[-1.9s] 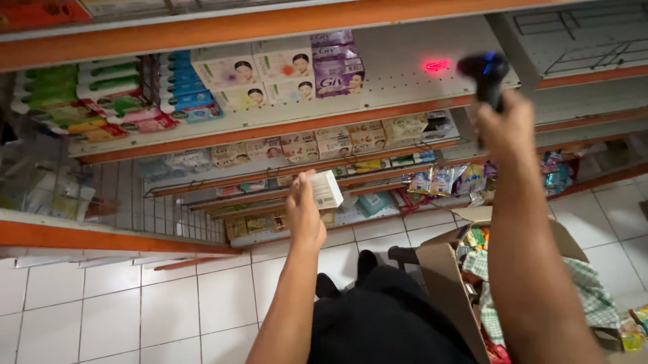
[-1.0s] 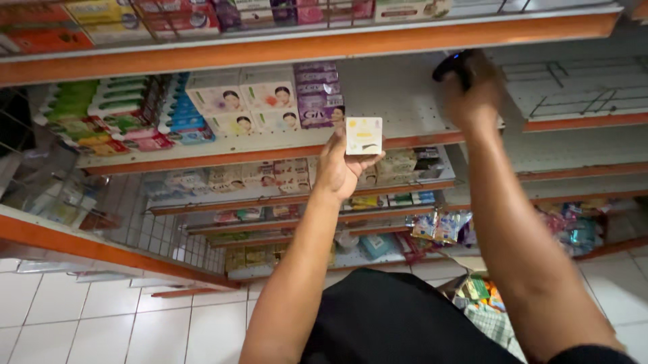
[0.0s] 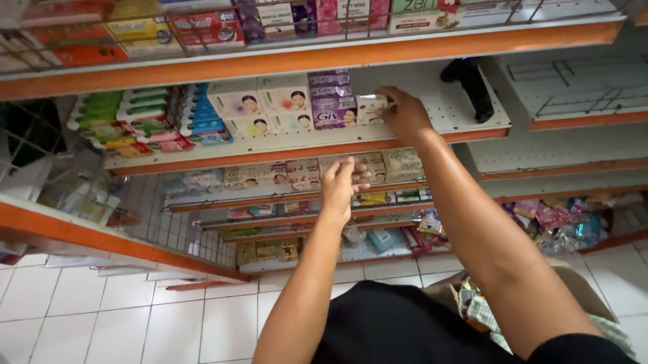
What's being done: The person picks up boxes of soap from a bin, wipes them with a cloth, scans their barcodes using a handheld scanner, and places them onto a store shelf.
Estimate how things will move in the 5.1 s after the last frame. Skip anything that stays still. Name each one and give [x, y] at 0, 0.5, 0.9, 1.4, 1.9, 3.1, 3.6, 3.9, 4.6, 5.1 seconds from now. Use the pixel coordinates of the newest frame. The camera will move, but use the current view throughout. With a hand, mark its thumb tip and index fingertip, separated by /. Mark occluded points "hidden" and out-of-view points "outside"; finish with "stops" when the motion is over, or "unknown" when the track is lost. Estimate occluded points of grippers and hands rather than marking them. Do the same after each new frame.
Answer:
small white soap box: [371, 108] [384, 139] [384, 139] [384, 139] hidden hidden hidden hidden hidden hidden
small white soap box: hidden hidden hidden hidden hidden [595, 294] [588, 277] [598, 270] [590, 297] [553, 298]
green and white checked cloth: [496, 318] [496, 318] [496, 318] outside outside outside outside outside outside outside
large cardboard box of goods: [506, 303] [506, 303] [506, 303] [506, 303] [506, 303] [646, 324] outside outside [633, 308] [633, 308]
left hand: [350, 160]/[357, 163] [392, 231]/[396, 234] [442, 317]/[440, 325] [488, 361]/outside [533, 285]/[530, 284] [585, 298]/[584, 287] [587, 278]/[586, 268] [593, 268]/[590, 262] [582, 295]/[578, 281] [553, 288]/[545, 282]
right hand: [377, 113]/[378, 87] [443, 250]/[444, 244] outside outside/[513, 357] outside outside outside outside outside [599, 302]/[605, 282]

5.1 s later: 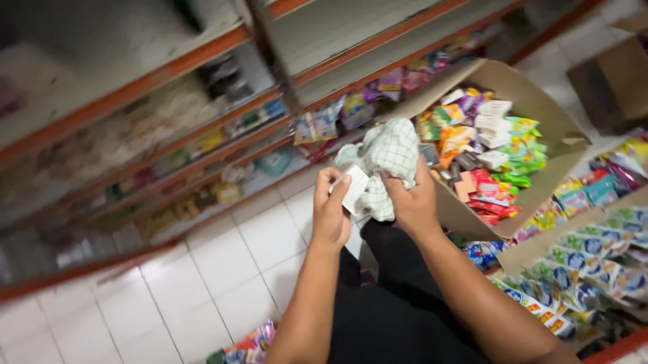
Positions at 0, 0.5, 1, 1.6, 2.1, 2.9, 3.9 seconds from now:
small white soap box: [352, 188] hidden hidden [274, 237] [262, 234] [292, 243] [342, 201]
green and white checked cloth: [385, 162] [258, 216] [252, 231] [262, 221] [246, 230] [274, 234] [355, 196]
left hand: [349, 177]/[343, 174] [258, 219]/[275, 196] [262, 225]/[271, 204] [274, 234]/[285, 212] [263, 231]/[264, 215] [278, 246]/[293, 227] [343, 207]/[354, 189]
right hand: [383, 177]/[388, 151] [293, 246]/[284, 219] [276, 254]/[263, 224] [282, 225]/[281, 203] [280, 250]/[271, 221] [299, 215]/[293, 205] [359, 184]/[355, 179]

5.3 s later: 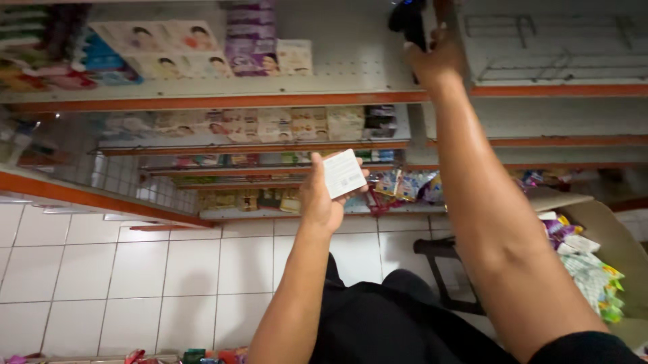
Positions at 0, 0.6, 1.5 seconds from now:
black handheld barcode scanner: [411, 26] [379, 95] [397, 42]
small white soap box: [343, 174] [301, 138] [288, 129]
left hand: [312, 156]/[345, 152] [282, 124]/[295, 119] [250, 113]/[279, 113]
right hand: [409, 46]/[431, 33] [370, 141]/[375, 120] [387, 71]/[407, 46]

